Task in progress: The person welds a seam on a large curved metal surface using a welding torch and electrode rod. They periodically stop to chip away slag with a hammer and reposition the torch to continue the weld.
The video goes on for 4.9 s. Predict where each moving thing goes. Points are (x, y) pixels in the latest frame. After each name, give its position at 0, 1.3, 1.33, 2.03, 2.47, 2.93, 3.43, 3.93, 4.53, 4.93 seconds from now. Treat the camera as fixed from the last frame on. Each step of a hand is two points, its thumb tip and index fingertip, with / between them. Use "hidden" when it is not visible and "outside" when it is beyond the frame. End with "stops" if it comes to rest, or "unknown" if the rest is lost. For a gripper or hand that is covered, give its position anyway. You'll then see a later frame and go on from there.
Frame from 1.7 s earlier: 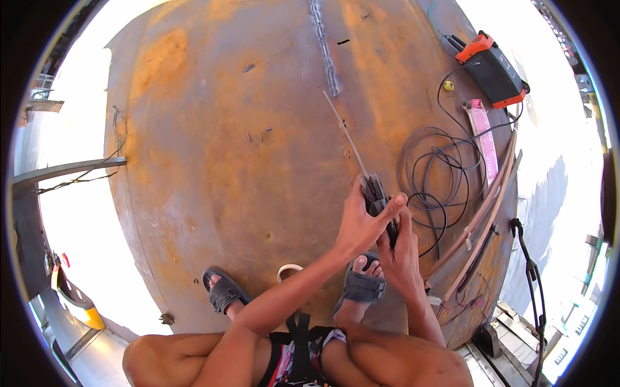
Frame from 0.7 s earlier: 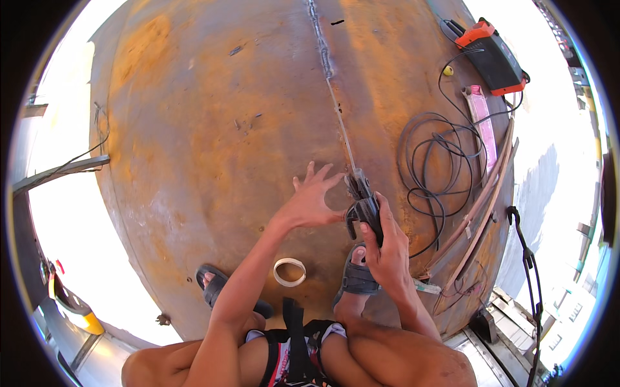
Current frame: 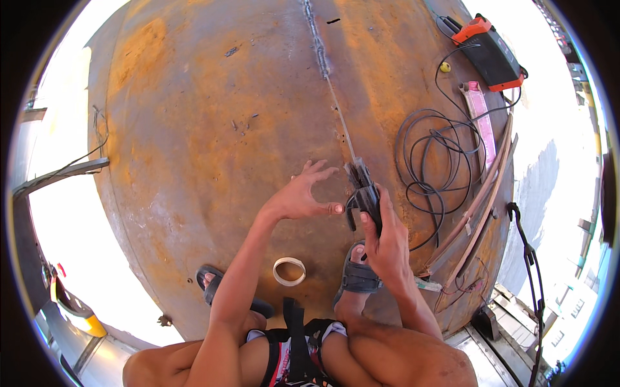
black electrode holder with welding rod: (366, 196) (367, 195) (367, 195) (363, 184) (361, 183) (373, 187) (373, 190) (371, 186) (367, 184) (367, 183)
right hand: (364, 215)/(379, 184) (365, 214)/(380, 183) (365, 215)/(380, 184) (361, 206)/(379, 172) (358, 205)/(378, 170) (368, 209)/(383, 182) (369, 210)/(383, 182) (367, 207)/(382, 179) stops

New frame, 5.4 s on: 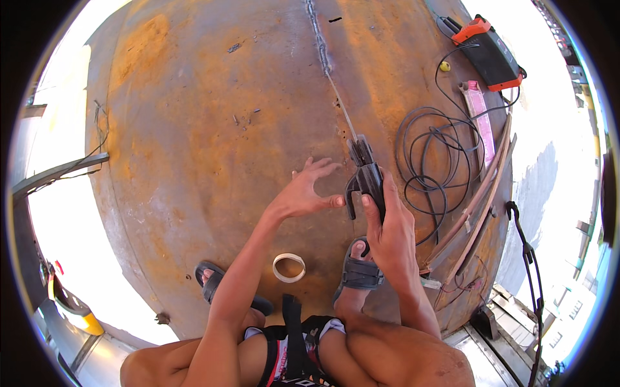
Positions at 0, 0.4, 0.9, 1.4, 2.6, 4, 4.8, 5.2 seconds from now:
black electrode holder with welding rod: (368, 176) (367, 175) (393, 176) (375, 174) (378, 175) (378, 170) (379, 175) (379, 177)
right hand: (367, 199)/(383, 169) (367, 195)/(384, 164) (380, 200)/(404, 159) (357, 212)/(386, 157) (354, 211)/(397, 160) (350, 204)/(396, 156) (354, 208)/(397, 162) (354, 212)/(397, 163)

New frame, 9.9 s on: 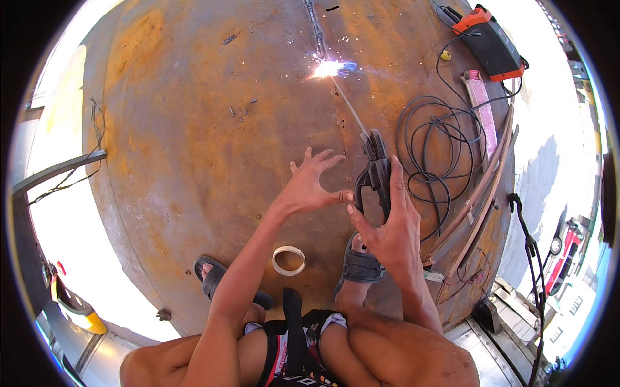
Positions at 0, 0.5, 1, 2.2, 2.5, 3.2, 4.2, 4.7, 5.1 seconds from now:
black electrode holder with welding rod: (379, 171) (378, 171) hidden hidden (377, 171) (377, 172) (381, 173) (335, 161) (299, 149)

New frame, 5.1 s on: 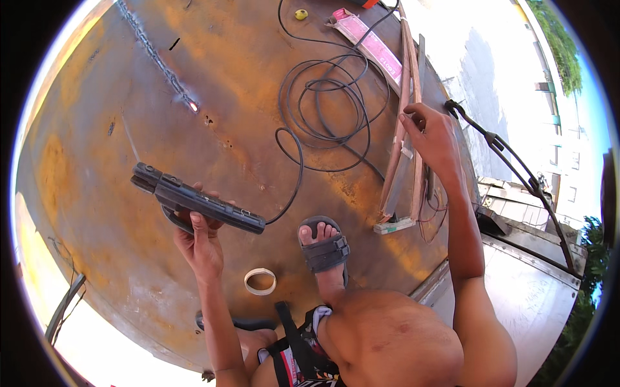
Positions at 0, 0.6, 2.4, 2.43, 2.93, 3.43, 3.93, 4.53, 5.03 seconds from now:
black electrode holder with welding rod: (192, 201) (206, 188) (227, 230) (224, 228) (224, 228) (226, 226) (225, 227) (231, 228) (236, 225)
hammer: (429, 178) (434, 157) (236, 95) (235, 104) (237, 103) (239, 99) (235, 103) (229, 100) (224, 95)
left hand: (193, 213)/(194, 185) (208, 204)/(210, 177) (236, 250)/(232, 221) (235, 248)/(230, 219) (237, 248)/(231, 220) (238, 246)/(232, 219) (242, 247)/(236, 220) (246, 249)/(236, 220) (249, 246)/(239, 217)
right hand: (402, 122)/(405, 117) (431, 159)/(440, 158) (255, 103)/(273, 99) (255, 103)/(274, 98) (255, 110)/(273, 107) (254, 113)/(274, 110) (254, 119)/(274, 115) (245, 114)/(267, 112) (237, 108)/(260, 105)

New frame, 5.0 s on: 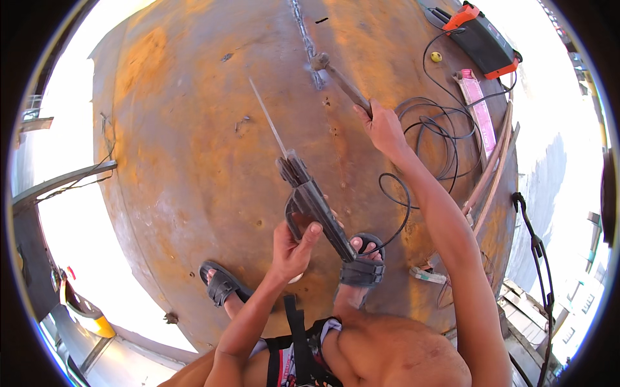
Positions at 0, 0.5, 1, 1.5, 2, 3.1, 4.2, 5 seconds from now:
black electrode holder with welding rod: (312, 201) (312, 203) (351, 198) (381, 174) (372, 185) (370, 195) (358, 195) (356, 194)
hammer: (347, 88) (351, 84) (384, 89) (376, 107) stops
left hand: (316, 225)/(317, 197) (317, 227)/(323, 205) (352, 222)/(351, 220) (375, 208)/(375, 182) (350, 194)/(350, 158) (357, 196)/(342, 167) (346, 199)/(336, 173) unknown
right hand: (353, 105)/(371, 114) (356, 106)/(371, 116) (395, 116)/(406, 106) (374, 211)/(384, 187) (368, 204)/(382, 178) (363, 209)/(373, 190) (355, 208)/(367, 191) (353, 207)/(364, 191)

